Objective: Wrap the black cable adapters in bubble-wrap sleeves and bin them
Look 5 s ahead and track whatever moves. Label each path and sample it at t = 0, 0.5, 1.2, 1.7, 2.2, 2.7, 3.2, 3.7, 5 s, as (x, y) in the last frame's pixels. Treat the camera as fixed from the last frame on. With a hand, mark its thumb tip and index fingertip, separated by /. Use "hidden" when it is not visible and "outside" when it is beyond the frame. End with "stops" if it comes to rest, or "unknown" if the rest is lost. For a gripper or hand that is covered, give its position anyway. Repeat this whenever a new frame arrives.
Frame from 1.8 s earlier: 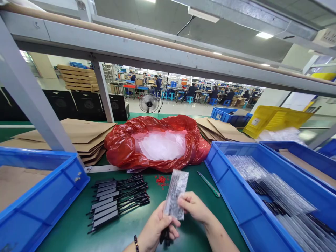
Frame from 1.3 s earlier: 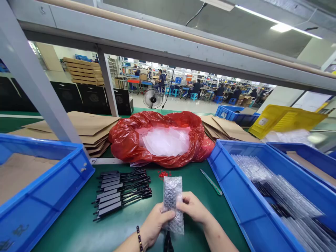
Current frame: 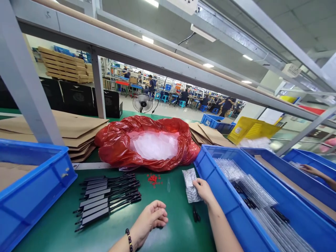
black cable adapter: (192, 190) (197, 190) (204, 190) stops
bubble-wrap sleeve: (191, 185) (201, 176) (201, 182) (205, 183) stops
black cable adapter: (96, 217) (96, 217) (96, 217) (96, 217) (128, 198) (153, 190) (152, 195) (155, 201) (157, 201)
green tweezers: (185, 179) (185, 179) (185, 179) (185, 179) (185, 179) (185, 179) (185, 179) (188, 178) (164, 193)
left hand: (167, 208)/(164, 208) (166, 208)/(164, 209) (166, 210)/(164, 210) outside (169, 231)/(171, 232) (153, 192)/(154, 196) (147, 191)/(157, 191) (150, 193)/(161, 197) (155, 195)/(160, 201)
right hand: (192, 179)/(194, 186) (203, 181)/(202, 183) (205, 176)/(203, 174) (123, 208)/(124, 206) (151, 197)/(152, 199) (159, 211)/(165, 210) (164, 199)/(169, 203) (189, 183)/(187, 182) (165, 193)/(165, 200)

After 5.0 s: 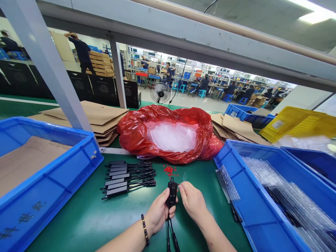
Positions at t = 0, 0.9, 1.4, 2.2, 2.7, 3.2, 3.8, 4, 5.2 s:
black cable adapter: (172, 194) (172, 194) (172, 194) (172, 194) (167, 187) (169, 184) (169, 185) (169, 186) (172, 183)
bubble-wrap sleeve: hidden hidden hidden hidden hidden hidden hidden (182, 139) (184, 171)
green tweezers: (179, 186) (180, 185) (179, 185) (179, 185) (186, 175) hidden hidden hidden (213, 183)
left hand: (170, 187)/(175, 193) (170, 187)/(175, 194) (170, 188)/(175, 194) (170, 188)/(175, 194) (171, 196)/(172, 187) (173, 193)/(172, 190) (174, 194)/(173, 191) (174, 194)/(173, 191) (175, 193)/(174, 187)
right hand: (181, 186)/(180, 193) (181, 184)/(181, 194) (181, 185)/(182, 194) (180, 185)/(182, 194) (186, 174)/(190, 179) (199, 168)/(200, 169) (177, 148)/(177, 148) (175, 148)/(175, 145) (184, 187)/(179, 176)

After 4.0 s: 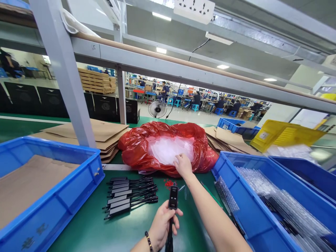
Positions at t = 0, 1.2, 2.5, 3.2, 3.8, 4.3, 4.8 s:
black cable adapter: (173, 198) (174, 195) (181, 201) (184, 207) (185, 216) (181, 204) (225, 200)
bubble-wrap sleeve: (182, 152) (184, 183) (183, 192) (186, 202) (185, 220) (180, 202) (219, 188)
left hand: (178, 207)/(177, 205) (179, 205)/(178, 201) (184, 208)/(181, 210) (185, 216)/(188, 209) (190, 227)/(190, 224) (184, 211)/(183, 207) (184, 211)/(182, 212)
right hand: (176, 161)/(176, 158) (187, 199)/(182, 189) (187, 199)/(188, 208) (190, 209)/(193, 218) (190, 197)/(192, 212) (186, 200)/(188, 211) (225, 193)/(222, 193)

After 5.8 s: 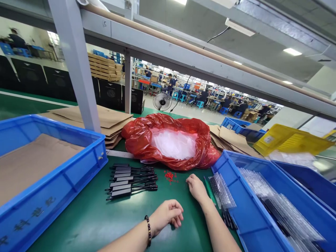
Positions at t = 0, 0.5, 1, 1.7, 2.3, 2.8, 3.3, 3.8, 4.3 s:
black cable adapter: (121, 194) (121, 194) (122, 199) (170, 187) (173, 196) stops
green tweezers: (209, 190) (209, 190) (209, 190) (209, 190) (206, 182) (194, 190) (181, 190) (180, 190) (183, 194)
left hand: (184, 211)/(181, 212) (186, 233)/(186, 236) (186, 249)/(182, 251) (171, 188)/(171, 189) (167, 186)/(180, 196) (168, 189)/(178, 198) stops
right hand: (190, 182)/(185, 183) (177, 182)/(173, 181) (144, 193)/(144, 196) (172, 203)/(178, 205) (206, 189)/(205, 183) (194, 183)/(190, 181) (183, 191)/(181, 195) (182, 190)/(181, 198) (184, 188)/(188, 201)

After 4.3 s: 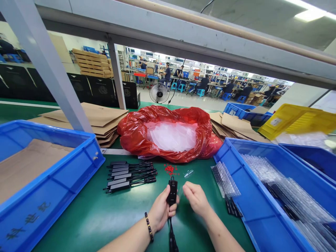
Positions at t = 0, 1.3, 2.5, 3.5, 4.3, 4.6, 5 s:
black cable adapter: (172, 193) (174, 184) (183, 198) (176, 186) (187, 184) (183, 191) (180, 199)
bubble-wrap sleeve: hidden hidden (196, 174) (179, 172) (191, 174) (185, 185) (182, 199)
green tweezers: (182, 188) hidden hidden (208, 179) stops
left hand: (170, 184)/(176, 192) (177, 194)/(176, 192) (182, 210)/(184, 207) (180, 195)/(171, 180) (183, 202)/(182, 192) (182, 206)/(185, 190) (184, 204)/(186, 202)
right hand: (183, 182)/(188, 194) (189, 143)/(189, 143) (199, 170)/(195, 170) (183, 183)/(186, 193) (191, 179)/(193, 189) (186, 188)/(189, 198) (187, 180)/(186, 190)

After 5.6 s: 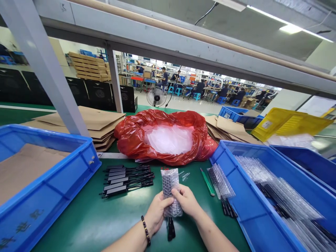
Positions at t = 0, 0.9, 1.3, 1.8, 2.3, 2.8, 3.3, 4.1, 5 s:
black cable adapter: (170, 194) (215, 185) (217, 186) (214, 187) stops
bubble-wrap sleeve: (171, 193) (212, 177) (213, 179) (212, 181) stops
black cable adapter: (117, 190) (117, 190) (117, 190) (117, 190) (151, 181) (164, 183) (165, 190) (168, 195) (169, 195)
green tweezers: (207, 182) (207, 182) (207, 182) (207, 182) (207, 182) (207, 182) (194, 171) (181, 183) (177, 186)
left hand: (176, 197)/(175, 192) (178, 202)/(177, 201) (178, 202)/(178, 202) (182, 239)/(180, 247) (172, 196)/(175, 196) (164, 184)/(167, 190) (160, 183)/(169, 190) (164, 185)/(172, 194) (166, 186)/(173, 197)
right hand: (171, 189)/(170, 195) (210, 175)/(212, 176) (214, 174)/(218, 174) (137, 188)/(139, 188) (170, 184)/(170, 189) (172, 201)/(178, 210) (189, 179)/(187, 177) (181, 184)/(177, 183) (177, 186)/(176, 194)

